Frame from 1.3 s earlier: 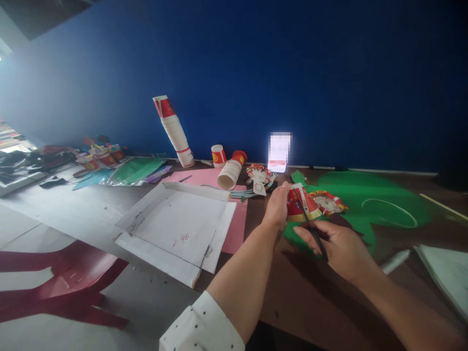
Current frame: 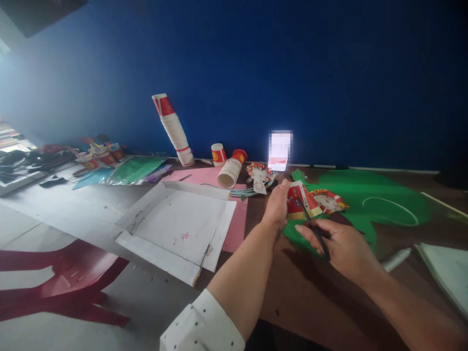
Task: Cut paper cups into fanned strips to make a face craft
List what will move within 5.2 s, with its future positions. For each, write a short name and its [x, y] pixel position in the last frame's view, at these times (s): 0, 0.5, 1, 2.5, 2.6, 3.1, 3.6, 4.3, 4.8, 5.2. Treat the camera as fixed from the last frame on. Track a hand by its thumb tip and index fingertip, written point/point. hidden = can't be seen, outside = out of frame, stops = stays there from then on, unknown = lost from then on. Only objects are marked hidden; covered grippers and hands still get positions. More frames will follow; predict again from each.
red and white paper cup: [302, 201] [301, 197] [291, 193] hidden [294, 194] [294, 194] [294, 195] [297, 198] [299, 199] [301, 200]
left hand: [287, 179]/[292, 182] [288, 177]/[309, 185] [276, 175]/[287, 178] unknown
right hand: [297, 230]/[297, 231] [299, 226]/[297, 226] [292, 235]/[289, 230] [292, 231]/[289, 228] [292, 231]/[289, 229] [293, 230]/[292, 234] [293, 233]/[298, 241] [293, 230]/[295, 237] [296, 231]/[293, 229] [295, 229]/[294, 230]

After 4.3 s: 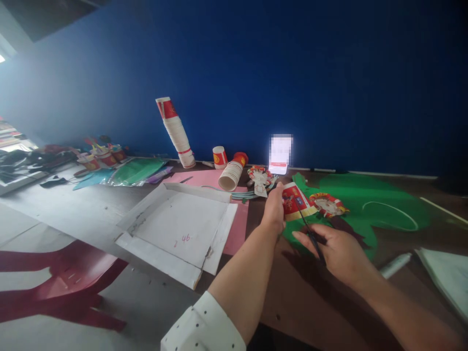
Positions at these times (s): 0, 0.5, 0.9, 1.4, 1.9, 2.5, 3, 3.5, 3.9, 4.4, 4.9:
black-handled scissors: [311, 235] [312, 233] [312, 234] [312, 233] [312, 233] [314, 232] [322, 227] [312, 236] [310, 238] stops
right hand: [295, 233]/[296, 240] [297, 234]/[294, 233] [297, 233]/[295, 233] [296, 233]/[294, 232] [296, 234]/[293, 231] [298, 233]/[295, 230] [308, 224]/[305, 235] [294, 235]/[293, 235] [294, 236]/[293, 237] stops

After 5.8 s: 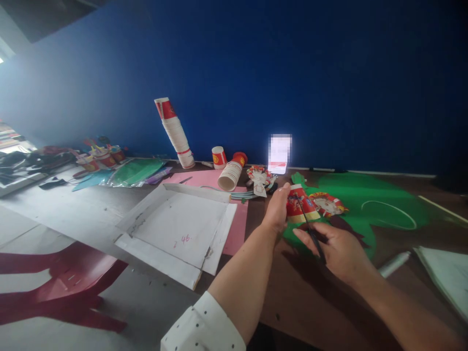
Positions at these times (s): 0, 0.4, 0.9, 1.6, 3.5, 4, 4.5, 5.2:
red and white paper cup: [301, 205] [300, 204] [300, 203] [288, 198] [295, 203] [295, 203] [299, 206] [301, 205]
left hand: [288, 182]/[293, 185] [288, 182]/[294, 187] [286, 180]/[296, 186] [276, 176]/[282, 180] [283, 181]/[287, 184] [283, 181]/[288, 185] [287, 183]/[289, 189] [285, 178]/[297, 187]

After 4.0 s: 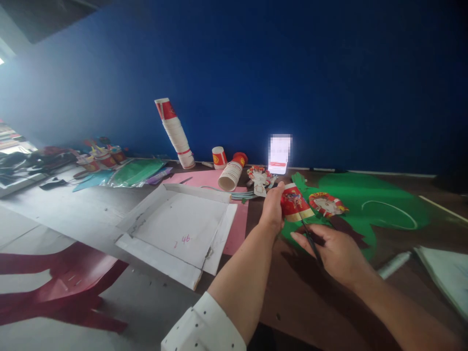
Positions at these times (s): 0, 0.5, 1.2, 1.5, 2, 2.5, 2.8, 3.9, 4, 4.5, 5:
left hand: [283, 181]/[288, 185] [288, 183]/[289, 189] [286, 178]/[298, 186] [283, 178]/[308, 190] [284, 178]/[298, 189] [276, 176]/[288, 181] [274, 177]/[288, 180] [274, 176]/[285, 180] [275, 176]/[286, 181] [283, 178]/[293, 186] [287, 181]/[296, 187]
right hand: [292, 233]/[294, 237] [297, 234]/[295, 234] [296, 232]/[298, 237] [297, 232]/[299, 237] [296, 231]/[298, 236] [293, 239]/[292, 235] [293, 241]/[294, 241] [291, 239]/[296, 246] [291, 239]/[296, 244] [293, 235]/[296, 243] [294, 234]/[294, 236]

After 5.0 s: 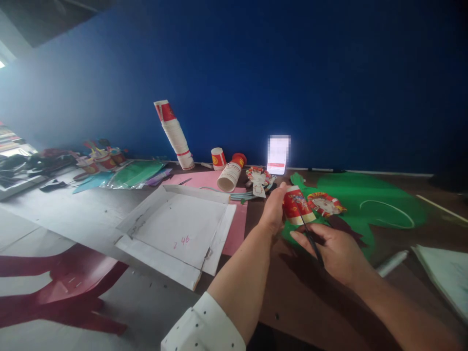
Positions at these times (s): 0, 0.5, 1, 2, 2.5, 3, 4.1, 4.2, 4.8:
red and white paper cup: [298, 207] [298, 206] [298, 207] [300, 205] [297, 205] [307, 199] [314, 198] stops
black-handled scissors: [309, 235] [309, 234] [309, 234] [314, 229] [328, 227] [328, 221] [320, 221] stops
left hand: [285, 181]/[294, 187] [285, 181]/[294, 188] [286, 182]/[292, 183] [282, 181]/[304, 192] [282, 182]/[295, 191] [287, 186]/[283, 182] [305, 217]/[300, 180] stops
right hand: [293, 234]/[292, 236] [293, 234]/[292, 237] [293, 235]/[292, 236] [295, 232]/[302, 242] [323, 213]/[314, 226] [314, 217]/[312, 228] [303, 221]/[302, 221] stops

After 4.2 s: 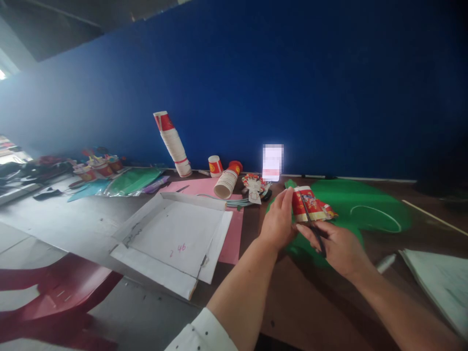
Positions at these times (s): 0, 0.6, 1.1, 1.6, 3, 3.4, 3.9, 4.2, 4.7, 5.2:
red and white paper cup: [306, 205] [305, 205] [282, 198] hidden [290, 198] [304, 196] [310, 207] [308, 218] [296, 245] [302, 255]
black-handled scissors: [312, 227] [312, 228] [304, 242] [332, 280] [325, 290] stops
left hand: [299, 223]/[292, 187] [296, 222]/[291, 186] [276, 204]/[275, 193] unknown
right hand: [296, 226]/[296, 228] [295, 227]/[295, 228] [295, 244]/[296, 239] [344, 287]/[319, 253] [297, 216]/[287, 210] [328, 195]/[320, 200] [315, 210]/[301, 203] [322, 202]/[304, 204] [305, 227]/[292, 227] [311, 238]/[294, 239]

